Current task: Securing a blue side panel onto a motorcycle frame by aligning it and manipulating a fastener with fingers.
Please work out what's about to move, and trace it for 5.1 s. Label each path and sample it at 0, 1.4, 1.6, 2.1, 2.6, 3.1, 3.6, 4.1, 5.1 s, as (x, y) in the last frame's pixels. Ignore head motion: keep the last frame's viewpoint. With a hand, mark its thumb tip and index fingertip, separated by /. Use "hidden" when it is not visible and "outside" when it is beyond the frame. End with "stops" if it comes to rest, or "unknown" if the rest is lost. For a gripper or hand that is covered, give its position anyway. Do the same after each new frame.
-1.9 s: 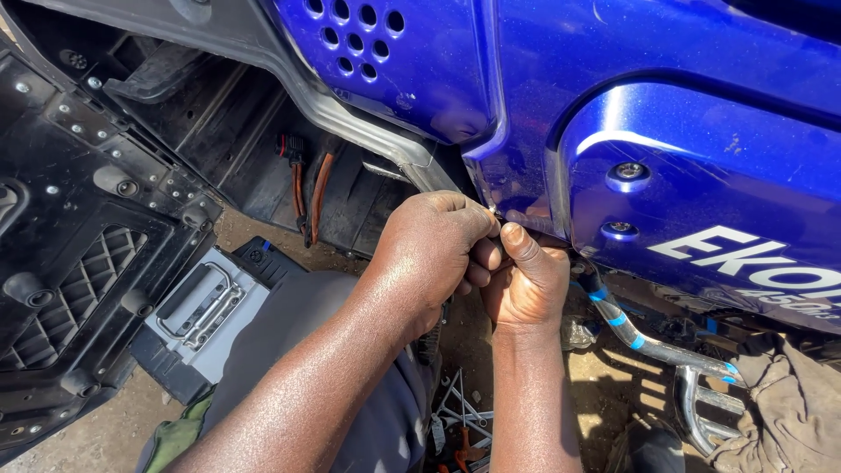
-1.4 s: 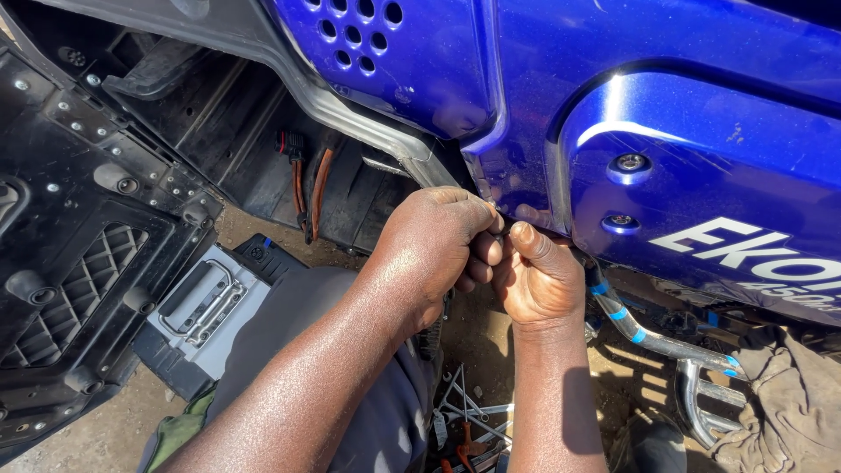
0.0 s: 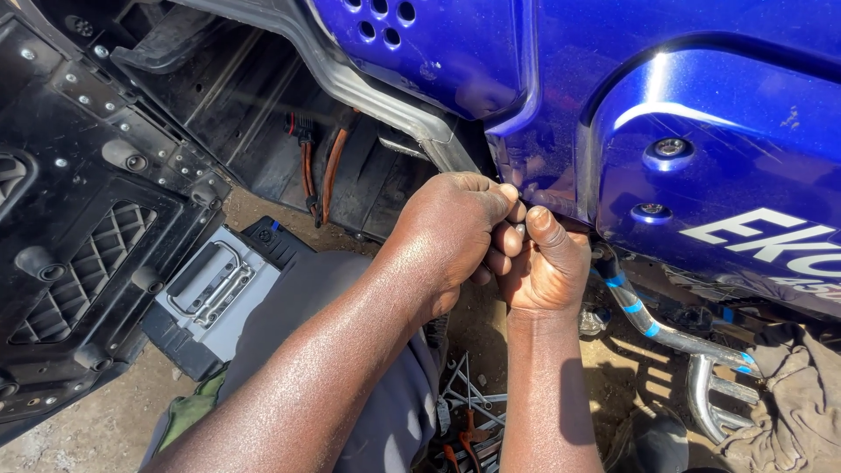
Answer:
left hand: (502, 194)/(517, 221) (504, 195)/(515, 223) (500, 200)/(507, 223) (510, 203)/(500, 210) (498, 198)/(511, 230) (505, 202)/(496, 204) (504, 200)/(513, 225) (506, 208)/(490, 209) (506, 209)/(515, 232)
right hand: (536, 216)/(533, 218) (534, 213)/(525, 216) (530, 213)/(521, 217) (531, 205)/(531, 201) (533, 207)/(523, 225) (532, 209)/(531, 201) (540, 204)/(526, 224) (532, 210)/(536, 181) (529, 208)/(536, 173)

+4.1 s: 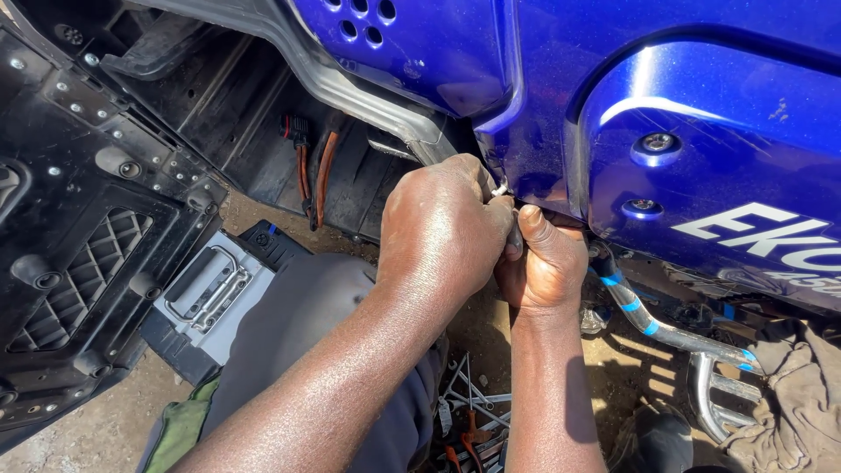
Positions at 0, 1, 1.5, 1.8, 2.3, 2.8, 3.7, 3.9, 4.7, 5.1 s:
left hand: (501, 210)/(485, 211) (501, 211)/(510, 235) (487, 204)/(487, 213) (497, 204)/(521, 230) (492, 202)/(488, 203) (494, 209)/(497, 237) (500, 201)/(506, 239) (500, 200)/(504, 236) (502, 190)/(515, 223) (499, 193)/(512, 225)
right hand: (528, 212)/(532, 182) (525, 210)/(532, 174) (528, 211)/(524, 233) (533, 207)/(526, 224) (529, 214)/(534, 180) (537, 214)/(536, 189) (549, 211)/(544, 230) (544, 214)/(536, 206) (548, 210)/(528, 225) (544, 215)/(537, 172)

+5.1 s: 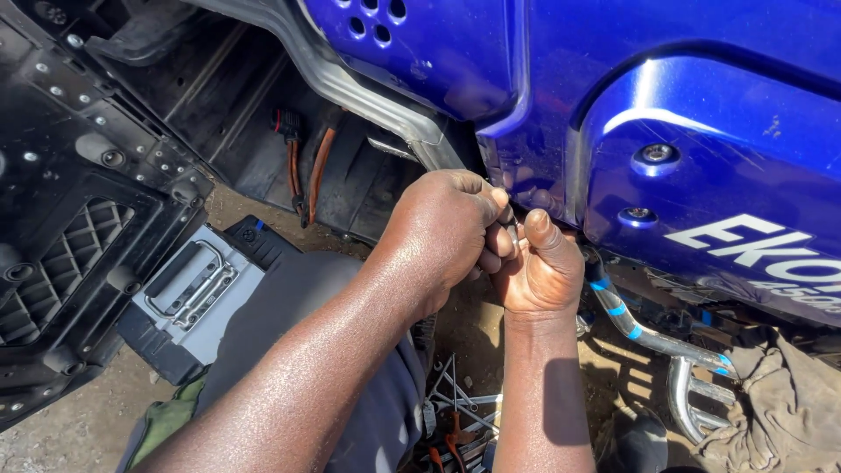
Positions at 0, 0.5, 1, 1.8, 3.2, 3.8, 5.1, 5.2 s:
left hand: (496, 195)/(507, 226) (488, 203)/(507, 222) (490, 204)/(508, 226) (495, 205)/(506, 226) (487, 207)/(491, 230) (492, 210)/(471, 214) (496, 209)/(479, 217) (490, 215)/(476, 239)
right hand: (537, 218)/(531, 176) (525, 220)/(515, 219) (528, 215)/(515, 218) (522, 207)/(511, 226) (516, 206)/(509, 223) (511, 205)/(515, 222) (518, 214)/(522, 187) (517, 214)/(524, 185)

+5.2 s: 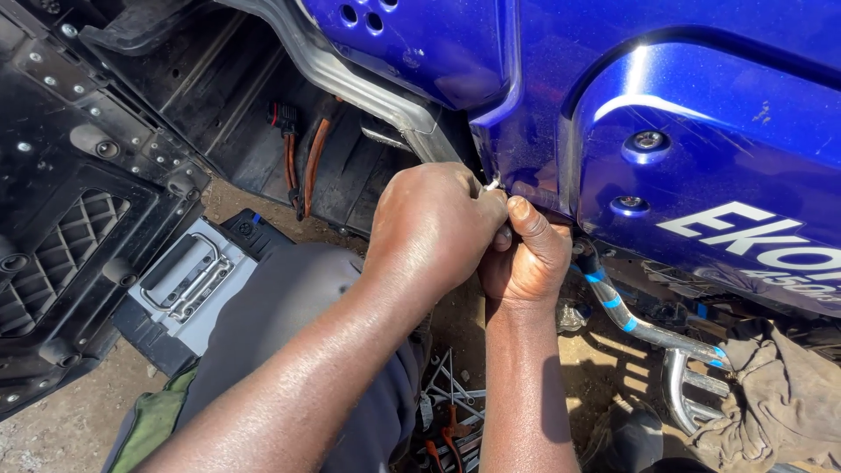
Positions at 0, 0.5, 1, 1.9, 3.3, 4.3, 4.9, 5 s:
left hand: (491, 207)/(476, 232) (496, 207)/(481, 220) (494, 200)/(489, 223) (491, 191)/(506, 215) (490, 196)/(508, 222) (494, 199)/(513, 223) (495, 208)/(495, 233) (494, 207)/(509, 226)
right hand: (518, 206)/(526, 177) (519, 193)/(538, 232) (512, 205)/(517, 215) (525, 207)/(513, 227) (524, 206)/(514, 222) (530, 206)/(528, 168) (536, 202)/(516, 232) (533, 202)/(523, 224)

